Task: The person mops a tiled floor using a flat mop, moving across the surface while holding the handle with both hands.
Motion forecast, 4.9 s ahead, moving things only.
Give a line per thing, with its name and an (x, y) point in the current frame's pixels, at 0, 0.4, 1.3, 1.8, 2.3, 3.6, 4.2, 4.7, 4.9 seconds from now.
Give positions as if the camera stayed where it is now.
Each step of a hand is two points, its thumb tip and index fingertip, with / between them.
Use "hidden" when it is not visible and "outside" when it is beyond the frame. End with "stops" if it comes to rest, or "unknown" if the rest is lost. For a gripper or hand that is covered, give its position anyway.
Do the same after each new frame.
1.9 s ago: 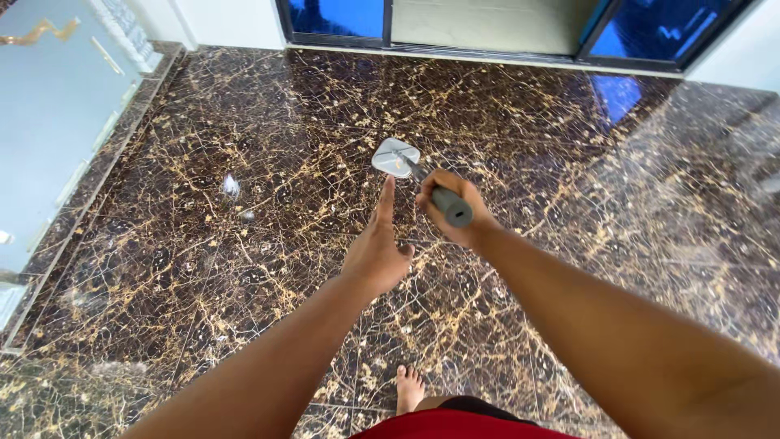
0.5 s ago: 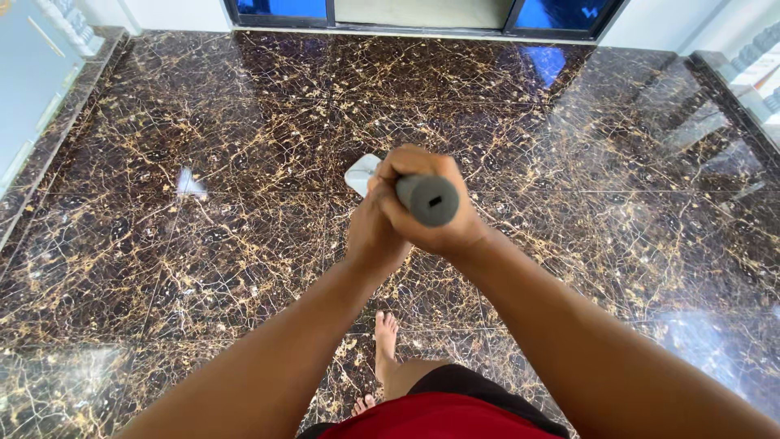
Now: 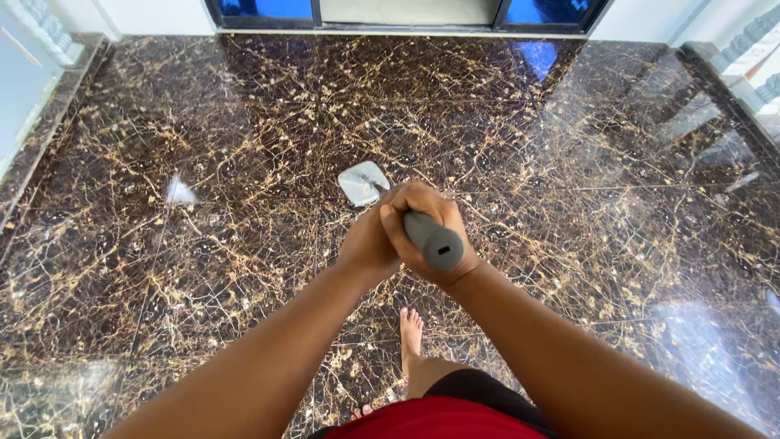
flat mop with grey handle and white head: (388, 196) (402, 172) (434, 138) (427, 175) (427, 204) (482, 136) (532, 146) (528, 185) (520, 190)
left hand: (412, 225)/(409, 193) (404, 232)/(398, 163) (426, 217)/(407, 162) (453, 221)/(446, 167) (449, 226)/(447, 202) (469, 212)/(450, 177) (500, 206)/(494, 194) (561, 199)/(531, 172) (537, 221)/(518, 188)
right hand: (385, 213)/(396, 219) (404, 228)/(397, 214) (443, 159)/(450, 157) (431, 196)/(442, 201) (430, 208)/(440, 213) (492, 162)/(492, 158) (545, 154)/(556, 160) (552, 171)/(569, 188) (535, 188)/(548, 196)

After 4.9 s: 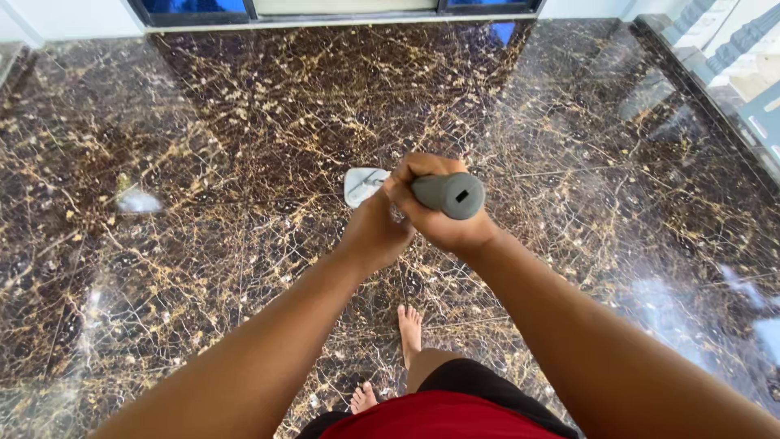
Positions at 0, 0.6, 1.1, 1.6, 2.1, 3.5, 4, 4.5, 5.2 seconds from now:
flat mop with grey handle and white head: (390, 187) (401, 162) (397, 147) (403, 164) (436, 158) (450, 137) (455, 129) (487, 149) (536, 158)
left hand: (417, 215)/(403, 184) (416, 216)/(390, 164) (401, 241)/(370, 188) (409, 244)/(378, 194) (452, 225)/(427, 163) (466, 217)/(441, 168) (467, 211)/(439, 165) (501, 205)/(475, 157) (555, 154)/(542, 166)
right hand: (388, 185)/(402, 192) (399, 173)/(412, 181) (402, 164)/(410, 162) (415, 197)/(421, 195) (442, 161)/(453, 166) (456, 161)/(463, 157) (459, 157)/(466, 152) (486, 165)/(499, 171) (564, 143)/(578, 146)

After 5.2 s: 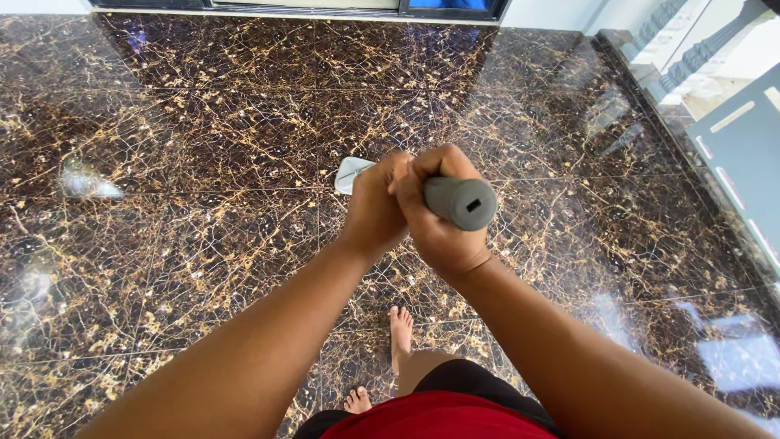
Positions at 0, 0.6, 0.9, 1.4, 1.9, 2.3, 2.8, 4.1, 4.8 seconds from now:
flat mop with grey handle and white head: (390, 184) (389, 159) (374, 130) (390, 148) (446, 149) (501, 173) (479, 193) (420, 146) (535, 176)
left hand: (422, 179)/(412, 190) (404, 216)/(369, 145) (397, 207)/(357, 141) (395, 208)/(352, 152) (440, 206)/(410, 157) (499, 211)/(482, 141) (509, 204)/(512, 200) (449, 200)/(440, 132) (583, 193)/(586, 156)
right hand: (401, 173)/(414, 177) (392, 176)/(404, 175) (377, 144)/(388, 140) (394, 179)/(397, 174) (454, 142)/(471, 153) (522, 147)/(527, 160) (507, 189)/(513, 197) (438, 182)/(440, 173) (564, 175)/(575, 180)

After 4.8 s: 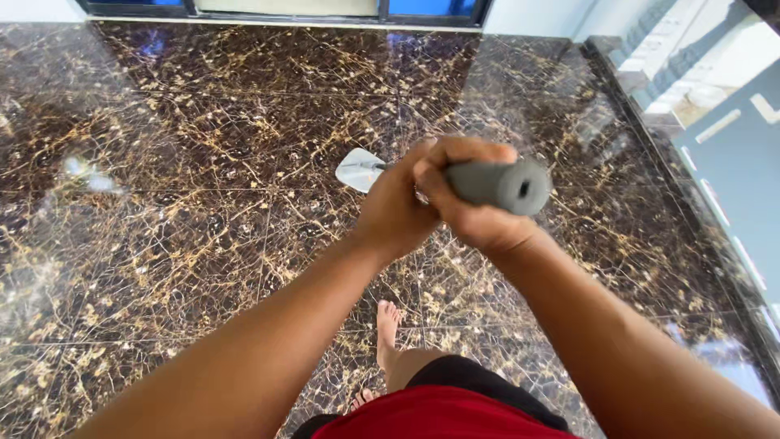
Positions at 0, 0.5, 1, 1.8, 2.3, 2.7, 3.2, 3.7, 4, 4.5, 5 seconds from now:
flat mop with grey handle and white head: (396, 171) (387, 177) (388, 158) (400, 144) (433, 163) (437, 200) (427, 200) (448, 163) (451, 132) (452, 153) (487, 202)
left hand: (455, 192)/(458, 152) (447, 193)/(452, 134) (414, 228)/(413, 158) (427, 226)/(413, 159) (463, 214)/(454, 170) (469, 228)/(463, 195) (438, 255)/(445, 203) (469, 233)/(440, 176) (477, 219)/(456, 163) (483, 223)/(462, 152) (582, 250)/(551, 186)
right hand: (417, 170)/(429, 175) (435, 162)/(442, 179) (410, 203)/(410, 196) (418, 188)/(413, 172) (446, 190)/(452, 191) (452, 211)/(459, 213) (436, 237)/(442, 238) (451, 193)/(453, 188) (455, 162)/(457, 153) (464, 207)/(462, 194) (489, 234)/(498, 218)

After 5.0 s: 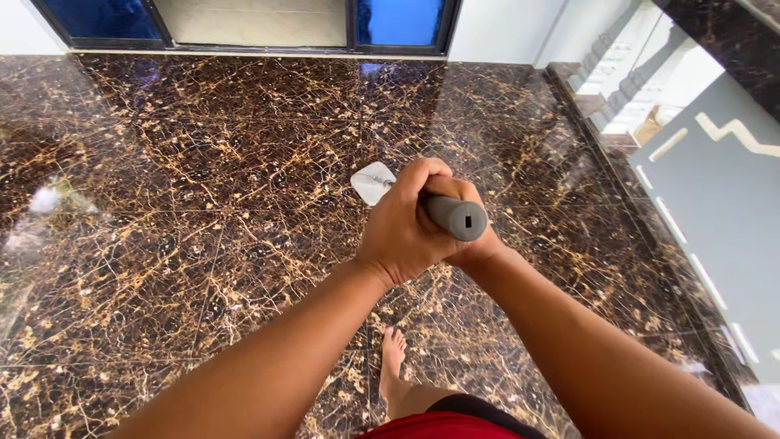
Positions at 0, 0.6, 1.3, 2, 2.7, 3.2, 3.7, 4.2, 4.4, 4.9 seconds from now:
flat mop with grey handle and white head: (396, 190) (399, 231) (422, 167) (442, 151) (407, 186) (470, 207) (500, 178) (505, 147) (501, 153) (518, 178)
left hand: (476, 227)/(448, 172) (477, 292)/(455, 228) (468, 217)/(453, 150) (464, 221)/(446, 161) (451, 251)/(435, 181) (496, 231)/(496, 194) (522, 248)/(514, 174) (526, 238)/(511, 169) (536, 227)/(516, 164) (604, 248)/(577, 192)
right hand: (406, 221)/(413, 205) (408, 270)/(413, 253) (429, 217)/(423, 194) (451, 192)/(450, 178) (420, 221)/(426, 214) (477, 220)/(484, 217) (499, 225)/(495, 210) (508, 175)/(510, 164) (505, 178)/(507, 168) (519, 234)/(508, 212)

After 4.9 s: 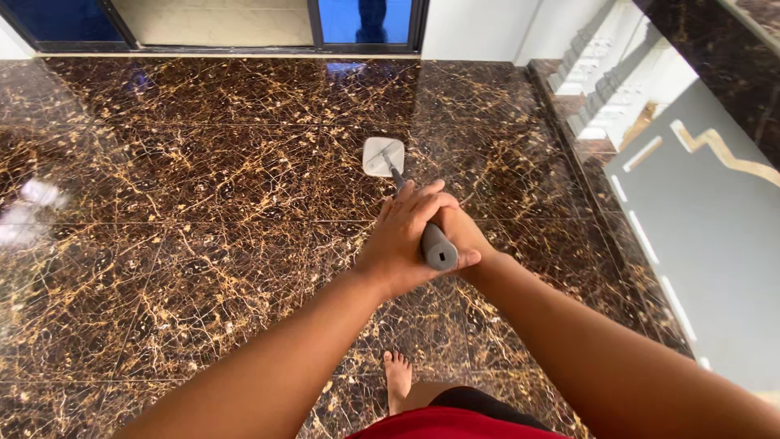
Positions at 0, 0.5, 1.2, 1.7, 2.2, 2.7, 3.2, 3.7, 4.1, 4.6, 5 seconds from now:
flat mop with grey handle and white head: (400, 183) (411, 260) (409, 198) (416, 161) (421, 154) (453, 204) (542, 321) (460, 240) (478, 167) (499, 150) (510, 149)
left hand: (476, 262)/(452, 200) (525, 296)/(488, 269) (472, 231)/(470, 210) (487, 213)/(464, 171) (490, 200)/(452, 172) (531, 249)/(502, 220) (598, 340)/(545, 303) (520, 282)/(505, 243) (545, 204)/(526, 159) (535, 217)/(515, 148) (531, 226)/(517, 157)
right hand: (412, 242)/(402, 218) (421, 287)/(426, 248) (411, 257)/(419, 229) (427, 218)/(413, 200) (431, 207)/(419, 189) (455, 265)/(462, 230) (492, 348)/(489, 295) (463, 298)/(463, 251) (480, 214)/(478, 186) (505, 195)/(500, 174) (524, 188)/(523, 173)

